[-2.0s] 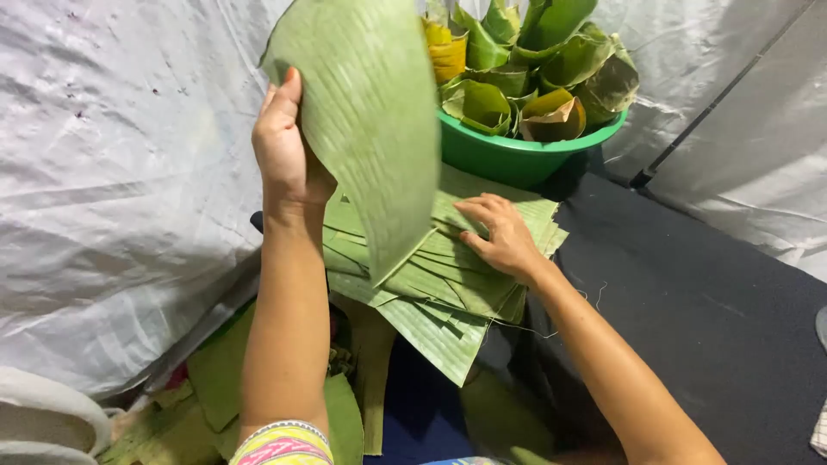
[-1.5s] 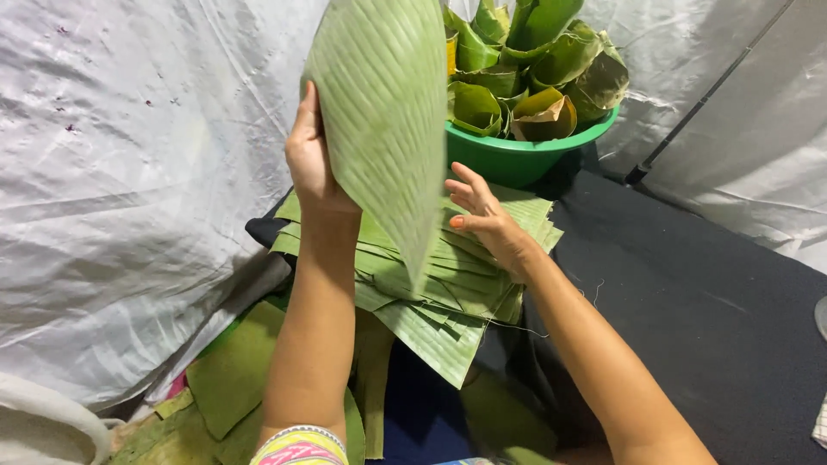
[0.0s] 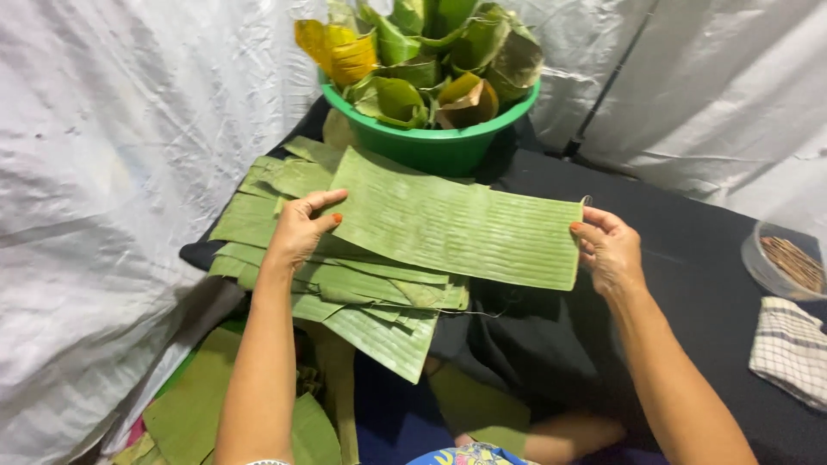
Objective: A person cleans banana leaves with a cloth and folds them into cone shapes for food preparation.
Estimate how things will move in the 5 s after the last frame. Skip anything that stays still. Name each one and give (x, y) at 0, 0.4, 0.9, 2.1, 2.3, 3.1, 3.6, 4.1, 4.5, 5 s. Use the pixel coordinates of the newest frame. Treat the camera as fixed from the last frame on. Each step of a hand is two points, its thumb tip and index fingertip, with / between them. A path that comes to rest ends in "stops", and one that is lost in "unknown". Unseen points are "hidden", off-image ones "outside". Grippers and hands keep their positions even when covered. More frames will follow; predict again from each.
rectangular banana leaf strip: (455, 227) (569, 248) (648, 288) (605, 287) stops
white checkered cloth: (791, 351) (791, 351) (791, 351) (684, 287) (730, 303) (719, 288) (722, 284) (739, 280) (789, 295) outside
left hand: (342, 222)/(346, 192) (444, 237)/(460, 212) (521, 259)/(537, 245) (593, 283)/(585, 253) stops
right hand: (571, 227)/(582, 211) (705, 257)/(720, 245) (805, 312)/(823, 301) (624, 294)/(620, 264) (674, 309)/(670, 280) (646, 309)/(632, 275) (633, 309)/(620, 277) (634, 303)/(622, 271) (670, 317)/(662, 282) (742, 337)/(745, 325)

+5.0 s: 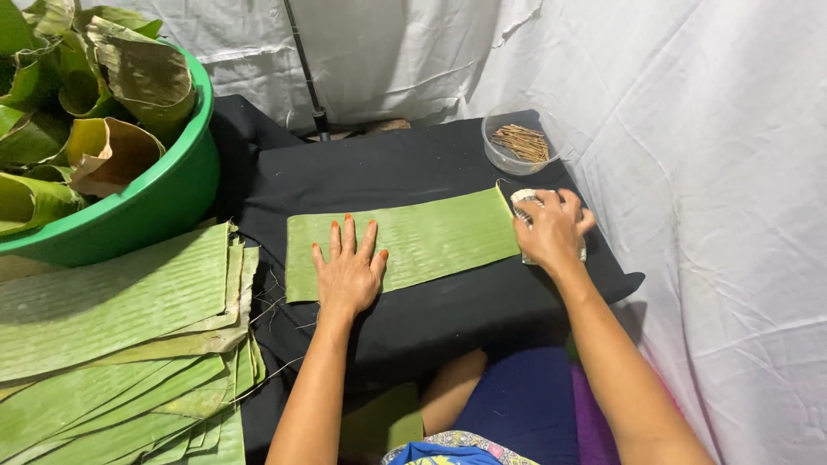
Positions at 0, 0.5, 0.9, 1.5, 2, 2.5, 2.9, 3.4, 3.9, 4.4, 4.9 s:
rectangular banana leaf strip: (406, 247) (403, 247) (394, 250) (381, 252) stops
left hand: (385, 249)/(372, 225) (383, 251)/(378, 228) (433, 248)/(419, 212) (436, 230)/(426, 206) stops
right hand: (518, 222)/(517, 211) (497, 193)/(498, 190) (493, 197)/(498, 181) (481, 179)/(477, 174) (550, 175)/(551, 172) (502, 205)/(501, 205) (500, 204)/(504, 203) (503, 201)/(506, 200) (505, 206)/(504, 201) (502, 207)/(503, 203) (512, 199)/(510, 204)

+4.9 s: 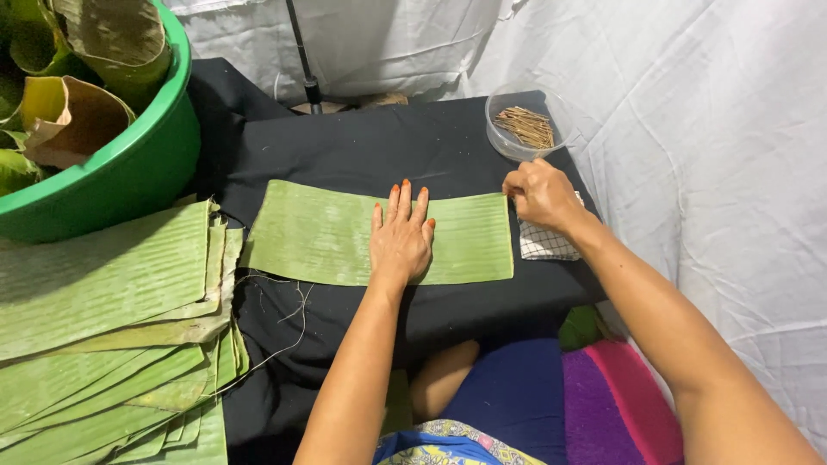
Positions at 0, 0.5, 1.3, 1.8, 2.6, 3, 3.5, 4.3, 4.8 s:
rectangular banana leaf strip: (372, 242) (375, 240) (376, 241) (390, 250) (391, 251) (395, 246) (401, 229) (401, 247) (403, 250)
white checkered cloth: (548, 236) (548, 236) (548, 236) (548, 236) (548, 236) (548, 236) (551, 246) (425, 232) (424, 235)
left hand: (430, 221)/(423, 191) (431, 218)/(421, 189) (435, 244)/(434, 214) (416, 246)/(402, 213) (408, 247)/(386, 215) (326, 225)/(293, 199) (307, 233)/(263, 194) (363, 249)/(343, 222) (365, 250)/(346, 222)
right hand: (516, 191)/(514, 196) (562, 250)/(560, 253) (662, 268)/(654, 272) (587, 237)/(582, 232) (549, 226)/(558, 202) (491, 255)/(494, 229) (533, 233)/(530, 205) (417, 243)/(406, 211) (421, 244)/(403, 216)

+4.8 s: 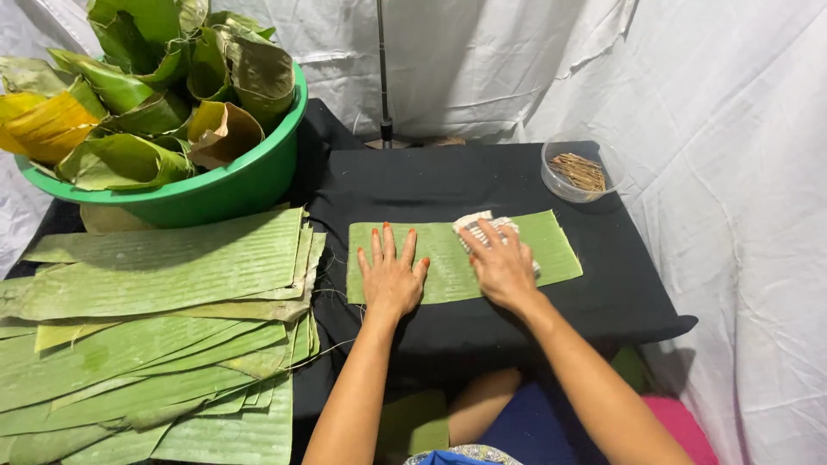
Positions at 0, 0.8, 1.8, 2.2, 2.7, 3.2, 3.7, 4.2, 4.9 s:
white checkered cloth: (491, 238) (540, 237) (389, 243) (421, 244) (442, 248) (427, 245) (387, 245) (371, 243) (447, 263)
left hand: (426, 258)/(410, 233) (422, 259)/(410, 234) (412, 262)/(413, 230) (446, 265)/(450, 233) (468, 275)/(474, 244) (453, 273)/(460, 241) (417, 265)/(419, 232) (397, 261)/(396, 229) (386, 257)/(376, 232)
right hand: (475, 257)/(460, 231) (517, 251)/(511, 226) (521, 247)/(525, 224) (521, 246)/(526, 223) (522, 243)/(527, 223) (522, 245)/(527, 222) (522, 245)/(527, 222) (522, 245)/(527, 222) (507, 241)/(507, 221)

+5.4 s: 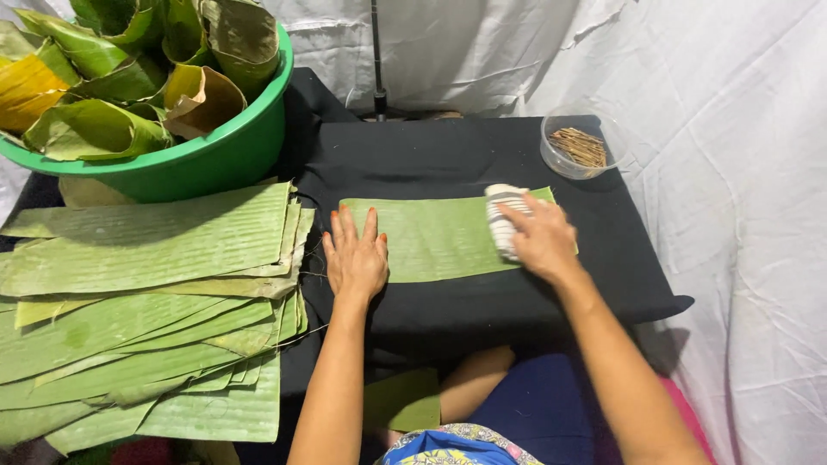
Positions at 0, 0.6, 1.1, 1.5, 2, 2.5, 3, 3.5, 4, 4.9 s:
rectangular banana leaf strip: (455, 238) (464, 231) (467, 205) (465, 237) (459, 232) stops
white checkered cloth: (514, 221) (632, 230) (632, 230) (595, 214) (580, 185) (626, 193) (539, 193) (482, 134) (398, 93) (488, 133)
left hand: (383, 237)/(370, 211) (373, 208)/(375, 201) (367, 246)/(372, 237) (374, 236)/(393, 235) (432, 253)/(420, 222) (432, 253)/(420, 222) (432, 254)/(423, 223) (435, 255)/(429, 224) (444, 254)/(419, 212) (438, 254)/(415, 215)
right hand: (521, 236)/(499, 211) (551, 222)/(540, 185) (576, 212)/(567, 216) (582, 216)/(599, 195) (572, 206)/(562, 173) (631, 207)/(625, 180) (546, 207)/(535, 186) (486, 150)/(476, 135) (418, 106)/(393, 92) (495, 144)/(483, 135)

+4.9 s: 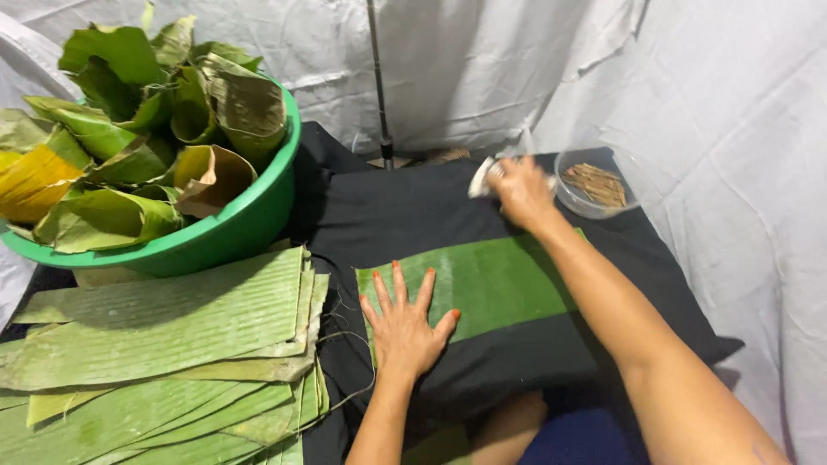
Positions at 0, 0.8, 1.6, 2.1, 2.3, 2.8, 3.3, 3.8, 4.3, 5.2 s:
white checkered cloth: (498, 180) (544, 248) (555, 245) (578, 238) (615, 199) (562, 144) (561, 169) (646, 165) (648, 232) (573, 255)
clear plastic tub of toothpicks: (596, 182) (596, 182) (596, 182) (553, 159) (499, 181) (478, 192) (476, 191) (480, 190) (570, 173) (575, 182)
left hand: (456, 314)/(428, 271) (442, 310)/(427, 279) (552, 195)/(529, 187) (511, 180)/(507, 176) (463, 206)/(456, 200) (441, 213)/(434, 206) (442, 213)/(431, 203) (442, 210)/(430, 198) (533, 182)/(527, 178) (451, 285)/(435, 258)
right hand: (506, 188)/(492, 178) (560, 269)/(542, 251) (562, 269)/(557, 259) (590, 256)/(575, 238) (621, 214)/(613, 194) (572, 157)/(561, 140) (569, 172)/(556, 162) (645, 181)/(644, 163) (664, 238)/(643, 226) (576, 271)/(570, 250)

